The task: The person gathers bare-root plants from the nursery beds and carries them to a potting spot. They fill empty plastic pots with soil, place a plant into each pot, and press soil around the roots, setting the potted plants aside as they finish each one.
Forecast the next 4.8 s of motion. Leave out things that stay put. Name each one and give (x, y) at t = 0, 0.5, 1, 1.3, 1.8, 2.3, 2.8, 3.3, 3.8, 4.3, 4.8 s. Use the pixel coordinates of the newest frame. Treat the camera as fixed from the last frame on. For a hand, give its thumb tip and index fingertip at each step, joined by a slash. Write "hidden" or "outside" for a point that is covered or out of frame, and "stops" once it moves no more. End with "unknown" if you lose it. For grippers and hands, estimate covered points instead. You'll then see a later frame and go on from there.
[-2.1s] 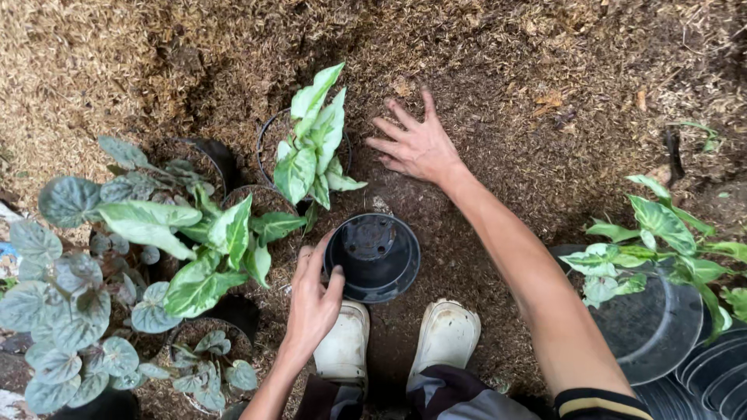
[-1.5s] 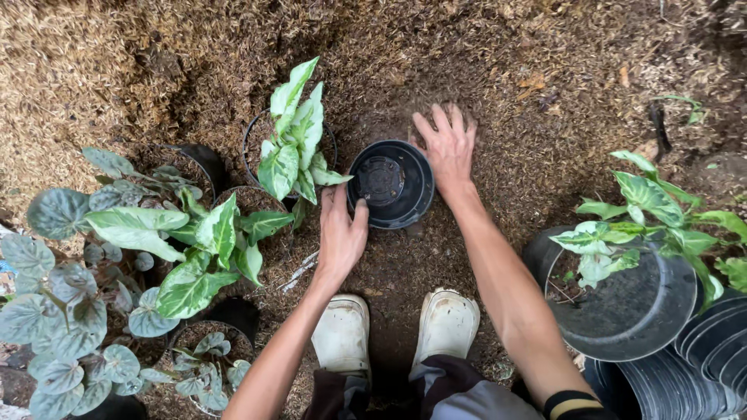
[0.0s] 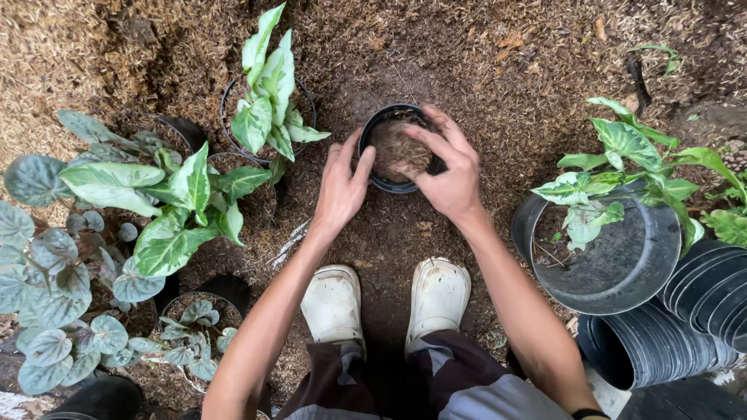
green and white arrowhead plant: (624, 173) (624, 173) (618, 180) (685, 174) outside (445, 111) (410, 144) (414, 170) (422, 211) (423, 244) (425, 246)
left hand: (367, 152)/(356, 128) (401, 180)/(417, 165) (372, 168)/(396, 146) (382, 175)/(399, 139) (401, 157)/(403, 136) (383, 140)/(395, 128) (393, 158)/(398, 144) (394, 171)/(402, 160) (399, 189)/(411, 179) (397, 199)/(409, 185) (395, 198)/(407, 187)
right hand: (402, 162)/(411, 131) (488, 207)/(488, 194) (538, 219)/(558, 202) (587, 223)/(596, 214) (623, 157)/(654, 122) (418, 139)/(420, 131) (418, 168)/(412, 159) (463, 63)/(469, 47) (429, 26)/outside (469, 118)/(461, 88) (428, 142)/(422, 103)

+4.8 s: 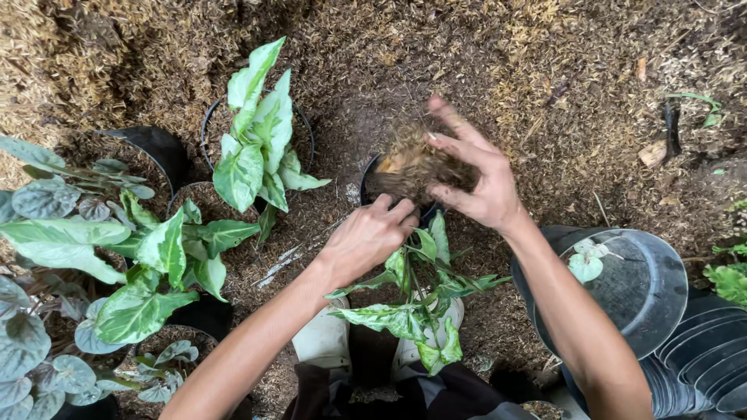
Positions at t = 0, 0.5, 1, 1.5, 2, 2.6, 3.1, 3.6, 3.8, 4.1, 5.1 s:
green and white arrowhead plant: (418, 292) (416, 287) (417, 222) (441, 119) (441, 88) (426, 129) (427, 233) (421, 233) (415, 194) (413, 189) (403, 173)
left hand: (389, 230)/(403, 218) (400, 223)/(402, 217) (420, 192)/(430, 138) (409, 133)/(411, 112) (400, 152)/(403, 107) (392, 206)/(394, 146) (386, 196)/(367, 209) (381, 193)/(392, 134) (377, 173)/(375, 138) (385, 131)/(388, 107) (384, 155)/(383, 124)
right hand: (432, 186)/(429, 141) (464, 102)/(482, 63) (442, 190)/(451, 173) (450, 241)/(451, 215) (401, 241)/(395, 218) (478, 197)/(506, 175) (461, 198)/(468, 182) (417, 157)/(413, 118) (417, 156)/(406, 127) (421, 158)/(410, 133) (428, 223)/(445, 192)

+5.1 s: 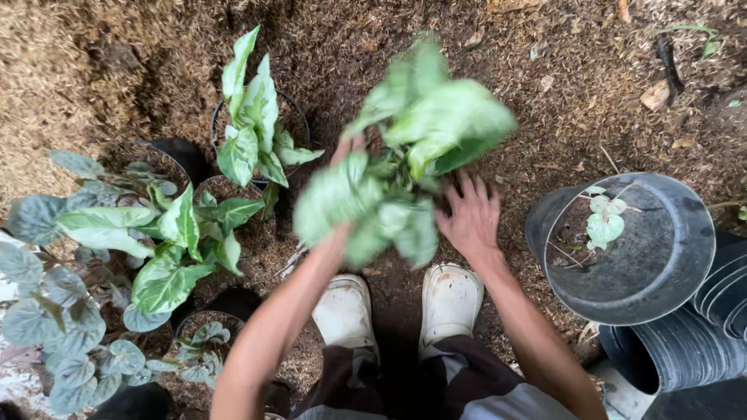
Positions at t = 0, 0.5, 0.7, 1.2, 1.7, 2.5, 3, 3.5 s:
small black plastic pot: (400, 170) (399, 152) (385, 155) (390, 153) (390, 153) (400, 158) (412, 141) (401, 146)
green and white arrowhead plant: (403, 161) (397, 145) (367, 166) (388, 166) (388, 166) (427, 152) (426, 156) (385, 143)
left hand: (379, 144)/(377, 117) (372, 140)/(383, 95) (376, 158)/(379, 89) (346, 116)/(363, 75) (382, 136)/(386, 102) (385, 138)/(356, 97) (421, 143)/(429, 78) (378, 123)/(405, 86)
right hand: (437, 209)/(450, 176) (440, 226)/(449, 205) (466, 176)/(464, 161) (404, 130)/(414, 129) (453, 99)/(447, 79) (436, 218)/(446, 201) (490, 176)/(488, 161) (414, 162)/(421, 117)

